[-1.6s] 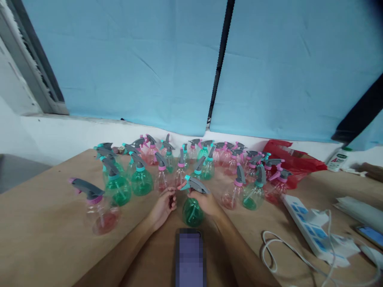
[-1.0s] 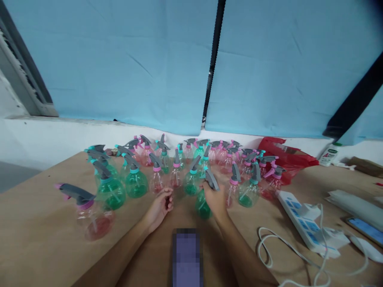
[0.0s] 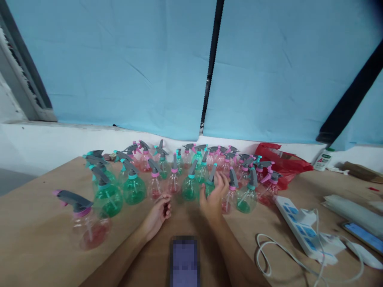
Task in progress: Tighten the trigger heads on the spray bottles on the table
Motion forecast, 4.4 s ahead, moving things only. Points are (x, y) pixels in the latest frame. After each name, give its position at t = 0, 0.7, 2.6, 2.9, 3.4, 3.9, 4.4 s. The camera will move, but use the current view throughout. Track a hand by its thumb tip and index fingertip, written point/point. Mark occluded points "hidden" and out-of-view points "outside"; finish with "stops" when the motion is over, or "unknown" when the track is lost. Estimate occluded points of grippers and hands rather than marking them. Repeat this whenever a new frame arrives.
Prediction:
green spray bottle with grey trigger head: (190, 184) (189, 186) hidden (186, 210) (186, 210) (186, 211) (184, 204)
right hand: (206, 186)/(217, 173) (185, 193)/(185, 189) unknown

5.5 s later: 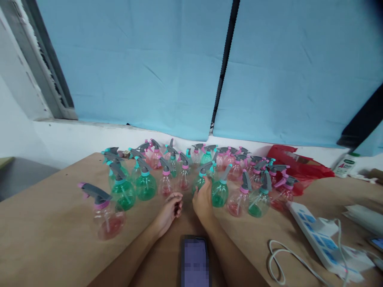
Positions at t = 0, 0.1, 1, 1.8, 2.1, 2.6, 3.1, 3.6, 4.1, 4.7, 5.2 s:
pink spray bottle with grey trigger head: (184, 176) (184, 176) (183, 170) (186, 183) (191, 192) (197, 202) (200, 209) (201, 213) (201, 212) (201, 212) (198, 206)
left hand: (182, 199)/(180, 198) (182, 199)/(181, 198) (182, 200)/(181, 198) (177, 203)/(175, 203) (175, 194)/(171, 201) (178, 192)/(174, 200) (179, 194)/(178, 199) (182, 196)/(180, 201) stops
right hand: (200, 190)/(202, 176) (201, 191)/(202, 177) (181, 172)/(181, 163) (184, 170)/(181, 170) (189, 180)/(189, 180) (194, 187)/(197, 173) (196, 197)/(190, 196) (199, 203)/(191, 202) (199, 202)/(190, 201) (198, 201)/(190, 199) (196, 192)/(196, 183)

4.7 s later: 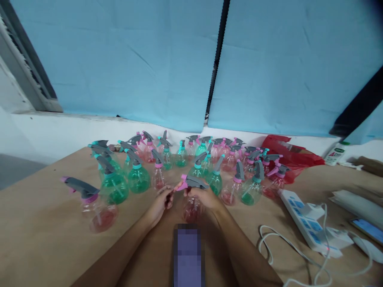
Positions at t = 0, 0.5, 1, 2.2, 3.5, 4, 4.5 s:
pink spray bottle with grey trigger head: (192, 203) (190, 197) (183, 194) (181, 181) (179, 169) stops
pink spray bottle with grey trigger head: (159, 174) (159, 174) (159, 174) (159, 175) (180, 197) (187, 200) (190, 201)
left hand: (174, 189)/(172, 194) (175, 189)/(173, 194) (177, 194)/(177, 191) (165, 181)/(156, 168) (186, 208)/(181, 191) (184, 215)/(182, 203) (175, 204)/(179, 202)
right hand: (190, 193)/(181, 191) (187, 184)/(188, 175) (184, 185)/(183, 182) (181, 187)/(183, 187) (181, 189)/(180, 184) (183, 187)/(175, 183) (187, 192)/(179, 189)

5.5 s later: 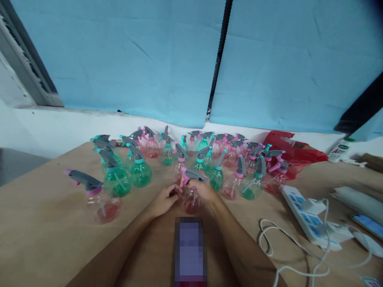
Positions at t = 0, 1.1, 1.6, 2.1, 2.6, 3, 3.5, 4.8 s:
pink spray bottle with grey trigger head: (191, 195) (182, 192) (168, 180) (163, 173) (164, 170) stops
green spray bottle with grey trigger head: (141, 169) (141, 169) (141, 169) (141, 169) (141, 169) (137, 168) (140, 176) (193, 196)
left hand: (181, 195)/(182, 196) (186, 208)/(182, 179) (166, 190)/(164, 172) (161, 184)/(159, 165) (156, 182)/(157, 164) (145, 171)/(136, 161) (149, 172)/(137, 168) (178, 188)/(176, 196)
right hand: (190, 185)/(183, 184) (178, 181)/(175, 172) (177, 187)/(173, 173) (175, 191)/(169, 181) (172, 196)/(165, 188) (175, 193)/(167, 188) (176, 192)/(167, 190) (191, 185)/(183, 184)

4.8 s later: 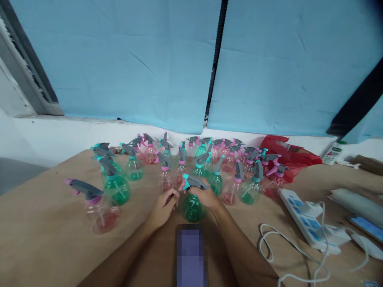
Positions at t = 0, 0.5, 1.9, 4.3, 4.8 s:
green spray bottle with grey trigger head: (193, 203) (193, 203) (186, 202) (146, 184) (146, 184)
pink spray bottle with grey trigger head: (99, 209) (99, 209) (99, 209) (188, 197) (188, 202)
left hand: (178, 194)/(177, 203) (179, 195)/(178, 202) (187, 213)/(186, 190) unknown
right hand: (190, 191)/(183, 191) (190, 191)/(181, 191) (186, 187)/(184, 179) (183, 188)/(181, 189) (183, 191)/(180, 192)

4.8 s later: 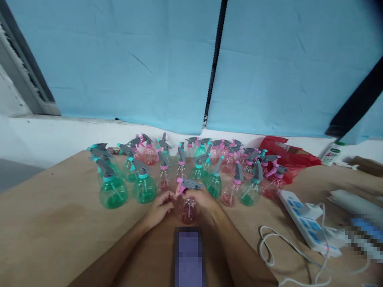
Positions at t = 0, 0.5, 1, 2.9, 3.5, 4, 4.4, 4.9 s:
pink spray bottle with grey trigger head: (187, 204) (187, 203) (187, 203) (77, 214) stops
green spray bottle with grey trigger head: (113, 188) (113, 188) (113, 188) (113, 188) (113, 184) (122, 203) (173, 204) (190, 198)
left hand: (174, 205)/(175, 202) (176, 207)/(178, 204) (176, 207)/(178, 203) (101, 230)/(85, 219) (130, 189)/(116, 177) (141, 215)/(132, 188) (184, 225)/(181, 198) (173, 197)/(174, 198)
right hand: (182, 193)/(179, 194) (185, 195)/(181, 194) (184, 194)/(182, 195) (195, 184)/(188, 182) (196, 184)/(188, 185) (194, 184)/(187, 185) (173, 194)/(171, 174) (186, 185)/(178, 181)

